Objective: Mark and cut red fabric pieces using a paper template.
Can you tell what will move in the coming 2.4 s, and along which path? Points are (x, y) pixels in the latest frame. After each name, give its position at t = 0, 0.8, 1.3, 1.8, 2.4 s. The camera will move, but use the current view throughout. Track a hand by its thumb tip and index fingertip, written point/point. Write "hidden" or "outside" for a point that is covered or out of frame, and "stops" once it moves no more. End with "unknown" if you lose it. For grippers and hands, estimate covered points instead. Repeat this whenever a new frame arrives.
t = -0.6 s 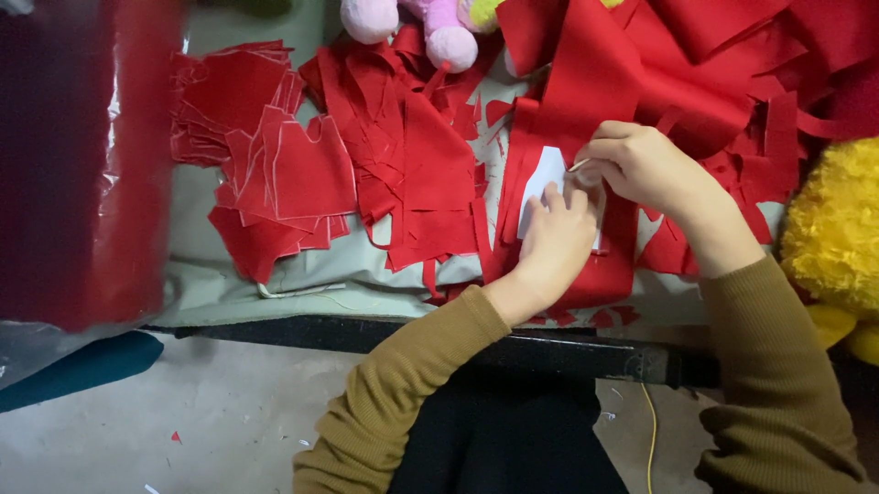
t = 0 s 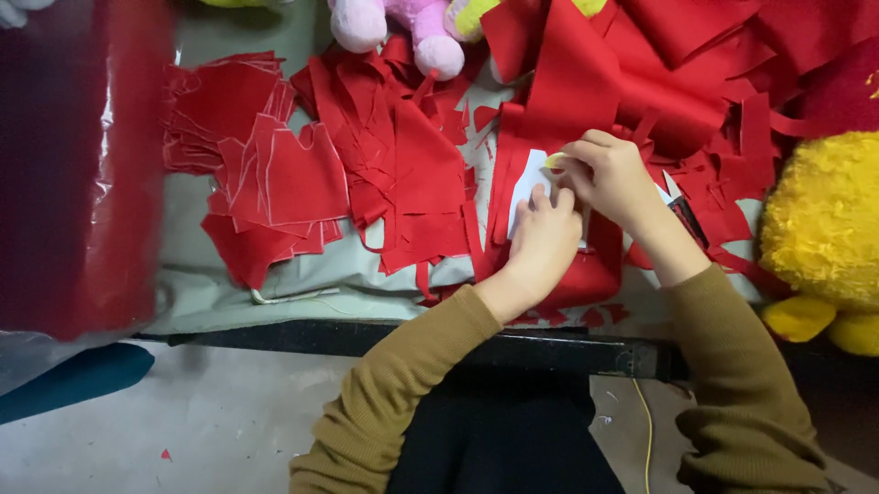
yellow tailor's chalk: (556, 161) (549, 141) (535, 142) (538, 144) (551, 144)
left hand: (564, 214)/(565, 220) (568, 221)/(568, 202) (576, 232)/(566, 218) (575, 235)/(577, 200) (571, 229)/(576, 199)
right hand: (562, 159)/(560, 161) (565, 139)/(560, 138) (544, 144)/(542, 142) (551, 145)/(549, 147) (561, 146)/(560, 143)

